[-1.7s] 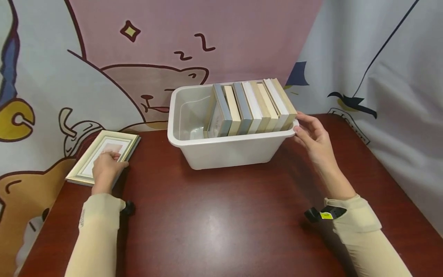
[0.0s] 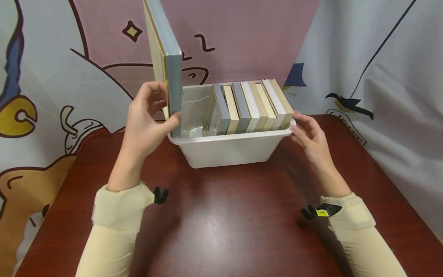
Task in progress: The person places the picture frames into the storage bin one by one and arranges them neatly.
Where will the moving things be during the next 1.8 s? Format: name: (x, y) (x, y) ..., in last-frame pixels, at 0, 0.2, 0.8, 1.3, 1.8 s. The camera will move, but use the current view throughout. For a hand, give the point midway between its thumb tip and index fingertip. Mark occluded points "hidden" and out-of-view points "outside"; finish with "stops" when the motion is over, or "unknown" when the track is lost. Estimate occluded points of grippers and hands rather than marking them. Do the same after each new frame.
cream and blue-gray picture frame: (165, 65) (182, 70) (217, 102) (211, 111) hidden
left hand: (178, 103) (197, 102) (222, 112) (219, 117) unknown

